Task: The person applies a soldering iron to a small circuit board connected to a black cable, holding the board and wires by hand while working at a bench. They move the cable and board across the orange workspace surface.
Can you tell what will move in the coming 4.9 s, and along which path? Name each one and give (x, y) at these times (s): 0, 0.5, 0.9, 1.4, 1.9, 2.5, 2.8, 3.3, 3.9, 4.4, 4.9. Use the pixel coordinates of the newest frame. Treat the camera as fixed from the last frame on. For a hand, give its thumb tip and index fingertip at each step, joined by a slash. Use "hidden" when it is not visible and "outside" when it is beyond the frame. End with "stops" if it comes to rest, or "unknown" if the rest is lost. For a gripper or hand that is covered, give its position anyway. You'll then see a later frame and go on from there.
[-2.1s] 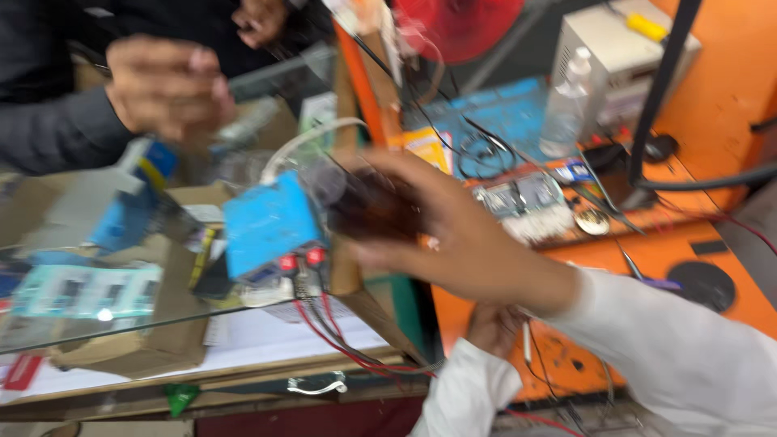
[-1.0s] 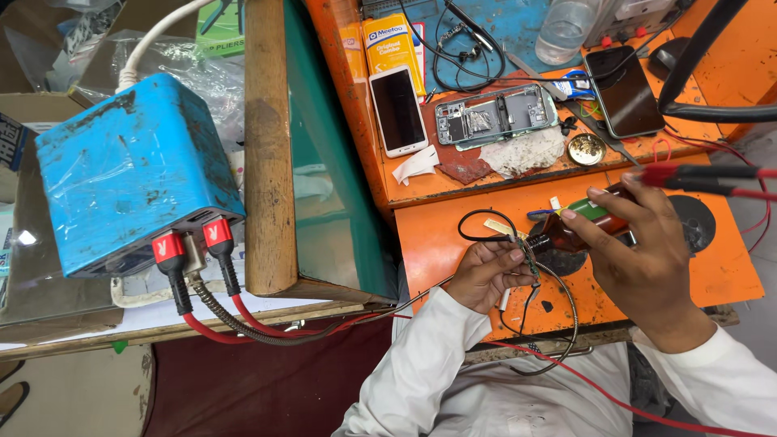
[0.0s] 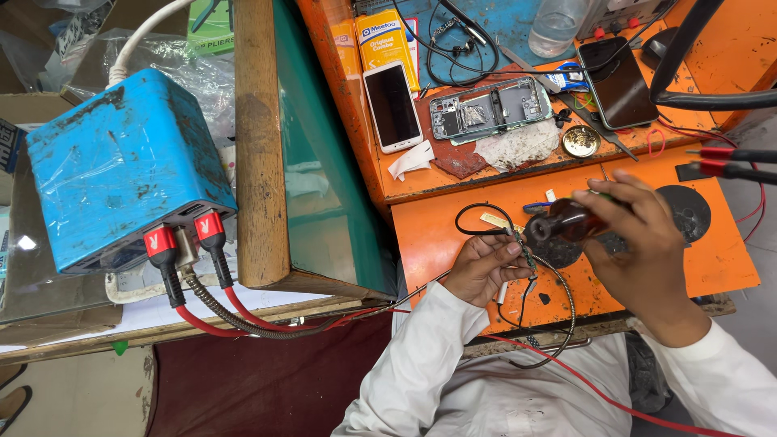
brown glass bottle: (571, 220) (537, 37) outside (511, 15) stops
small circuit board with black cable: (520, 243) (514, 247) (511, 247) (508, 247) (512, 251) (516, 263) (516, 260) (517, 262) (508, 258) stops
blue and pink toothbrush: (538, 206) (538, 206) (538, 206) (538, 206) (561, 220) (542, 254) (540, 249) (543, 255) stops
metal braided charging cable: (413, 294) (423, 312) (423, 296) (442, 262) (439, 265) (426, 271) (428, 269) (437, 274) (426, 288) (428, 291) (443, 288)
left hand: (512, 249)/(519, 245) (505, 248)/(512, 244) (503, 245)/(507, 243) (497, 244)/(504, 238) (502, 248)/(507, 239) (503, 255)/(508, 246) (505, 257)/(511, 249) (505, 257)/(510, 247) (501, 254)/(511, 245) (497, 253)/(502, 246) (498, 253)/(503, 249)
right hand: (584, 232)/(583, 196) (509, 64)/(547, 23) (488, 18)/outside (542, 164)/(542, 146) (561, 218)/(550, 200) (531, 252)/(524, 238) (532, 252)/(527, 236) (533, 253)/(530, 239) (528, 252)/(526, 237) stops

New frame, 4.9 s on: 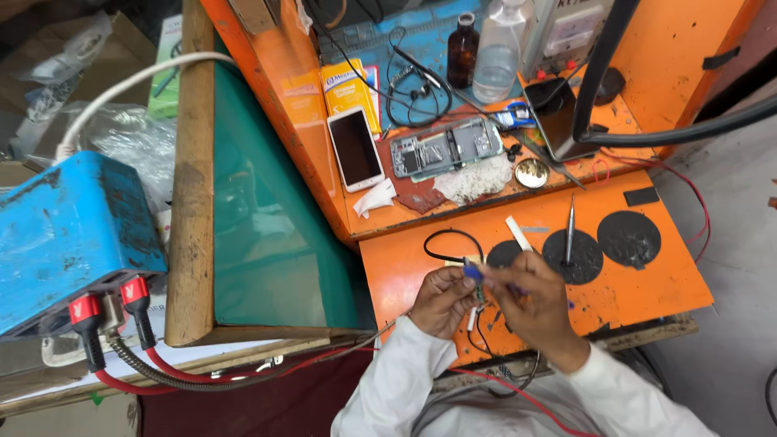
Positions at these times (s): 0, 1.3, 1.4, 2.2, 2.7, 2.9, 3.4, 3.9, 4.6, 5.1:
small circuit board with black cable: (476, 284) (470, 289) (469, 280) (464, 287) (465, 290) (472, 288) (466, 282) (459, 268) (458, 293) (469, 302)
blue and pink toothbrush: (504, 284) (498, 291) (498, 280) (503, 301) (510, 291) (519, 276) (528, 297) (552, 243) (540, 236) (540, 236)
metal braided charging cable: (379, 334) (367, 349) (368, 338) (374, 331) (373, 336) (375, 333) (370, 340) (379, 332) (381, 331) (382, 337)
left hand: (466, 282)/(471, 277) (461, 284)/(464, 275) (462, 284)/(465, 276) (457, 290)/(463, 279) (456, 292)/(464, 281) (458, 286)/(465, 274) (457, 280)/(464, 270) (455, 271)/(458, 262) (449, 286)/(454, 283) (462, 296)/(464, 290)
right hand: (485, 281)/(481, 265) (480, 288)/(477, 274) (480, 286)/(477, 273) (486, 306)/(480, 289) (488, 305)/(476, 291) (490, 299)/(478, 285) (491, 304)/(476, 287) (491, 251)/(482, 234) (528, 415)/(520, 407) (570, 395)/(566, 384)

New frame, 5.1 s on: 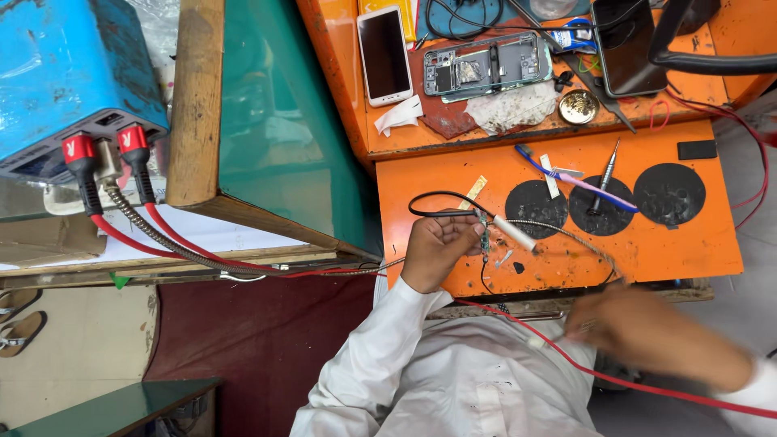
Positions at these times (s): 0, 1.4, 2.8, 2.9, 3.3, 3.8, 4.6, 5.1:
small circuit board with black cable: (483, 237) (502, 238) (496, 244) (496, 245) (495, 246) (498, 249) (492, 238) (496, 241)
metal braided charging cable: (388, 265) (390, 265) (401, 249) (401, 248) (402, 249) (403, 253) (381, 266) (388, 265)
left hand: (477, 229)/(480, 224) (490, 233)/(502, 223) (485, 246)/(487, 233) (483, 248)/(486, 236) (483, 247)/(490, 239) (486, 252)/(494, 243) (475, 234)/(489, 231) (483, 243)/(494, 234)
right hand: (572, 341)/(569, 332) (522, 234)/(521, 227) (509, 266)/(507, 261) (509, 266)/(507, 263) (508, 266)/(506, 262) (509, 271)/(510, 269) (506, 267)/(507, 262) (513, 274)/(514, 263)

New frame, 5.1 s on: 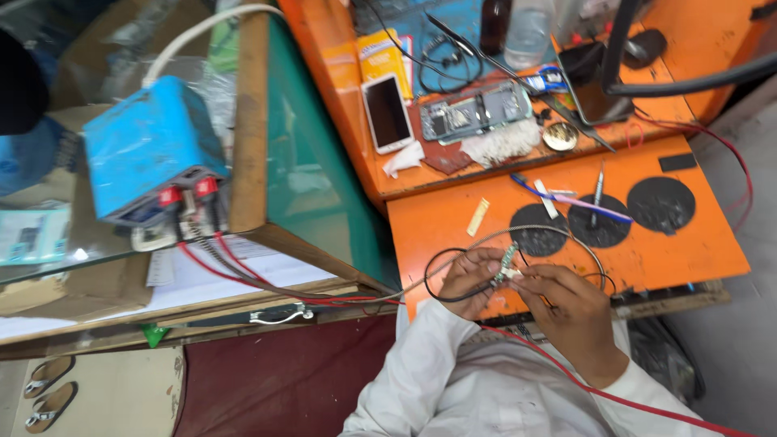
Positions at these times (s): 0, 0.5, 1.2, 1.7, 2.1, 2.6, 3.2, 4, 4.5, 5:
metal braided charging cable: (407, 289) (413, 279) (416, 273) (416, 273) (416, 271) (418, 269) stops
right hand: (521, 290)/(521, 280) (515, 278)/(524, 265) (513, 278)/(524, 265) (514, 280)/(524, 271) (513, 281)/(522, 272) (515, 280)/(523, 266) (531, 278)/(532, 271) (526, 279)/(524, 272) (527, 273)/(524, 269) (527, 272)/(525, 274)

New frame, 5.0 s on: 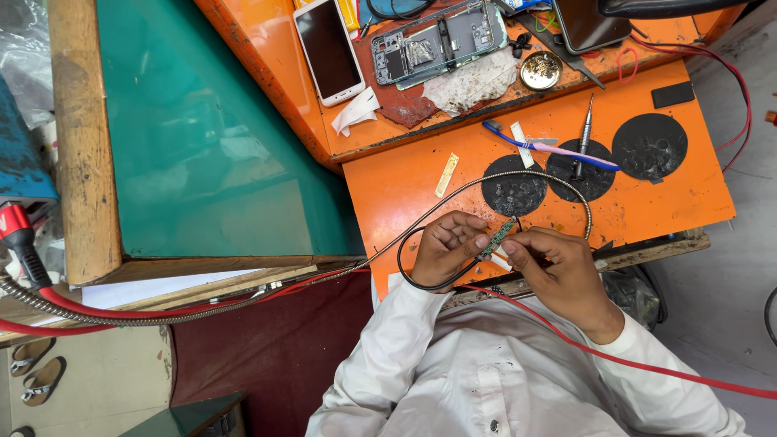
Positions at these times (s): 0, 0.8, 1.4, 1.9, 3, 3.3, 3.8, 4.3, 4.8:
small circuit board with black cable: (497, 238) (498, 239) (503, 237) (504, 236) (499, 238) (500, 238) (501, 235) (506, 263) (526, 295)
metal braided charging cable: (388, 246) (389, 245) (390, 245) (389, 246) (389, 247) (389, 247) (390, 246) (397, 234) (398, 216)
left hand: (482, 240)/(482, 226) (481, 239)/(482, 224) (482, 242)/(481, 223) (482, 241)/(479, 225) (482, 242)/(479, 225) (481, 242)/(478, 225) (484, 242)/(482, 223) (489, 256)/(492, 248) (502, 277)/(506, 269)
right hand: (507, 247)/(506, 247) (500, 257)/(506, 244) (497, 258)/(508, 244) (496, 256)/(506, 245) (494, 255)/(505, 243) (495, 255)/(506, 243) (496, 256)/(506, 243) (520, 257)/(528, 230) (548, 296)/(558, 267)

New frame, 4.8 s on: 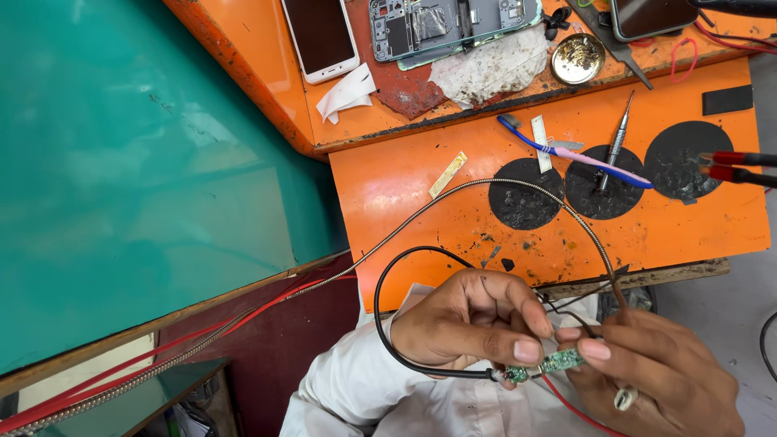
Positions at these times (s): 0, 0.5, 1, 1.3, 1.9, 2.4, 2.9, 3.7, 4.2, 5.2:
small circuit board with black cable: (544, 364) (539, 359) (507, 329) (461, 223) (484, 200) (489, 203) (493, 211) (494, 211) (497, 219) (493, 221)
blue and pink toothbrush: (574, 157) (574, 157) (574, 157) (574, 157) (575, 168) (517, 231) (518, 239) (526, 231) (527, 244) (524, 248)
metal braided charging cable: (395, 231) (397, 234) (409, 238) (365, 276) (365, 261) stops
left hand: (519, 344)/(525, 333) (524, 341)/(534, 335) (482, 337)/(512, 310) (451, 235)/(459, 207) (470, 210)/(479, 185) (470, 214)/(483, 190) (473, 220)/(485, 197) (474, 225)/(485, 201) stops
right hand: (567, 355)/(590, 336) (563, 352)/(587, 328) (538, 337)/(565, 297) (522, 244)/(526, 230) (551, 179)/(540, 155) (496, 227)/(496, 208) (498, 231)/(496, 212) (503, 231)/(500, 211) (502, 240)/(501, 224) (504, 242)/(502, 231)

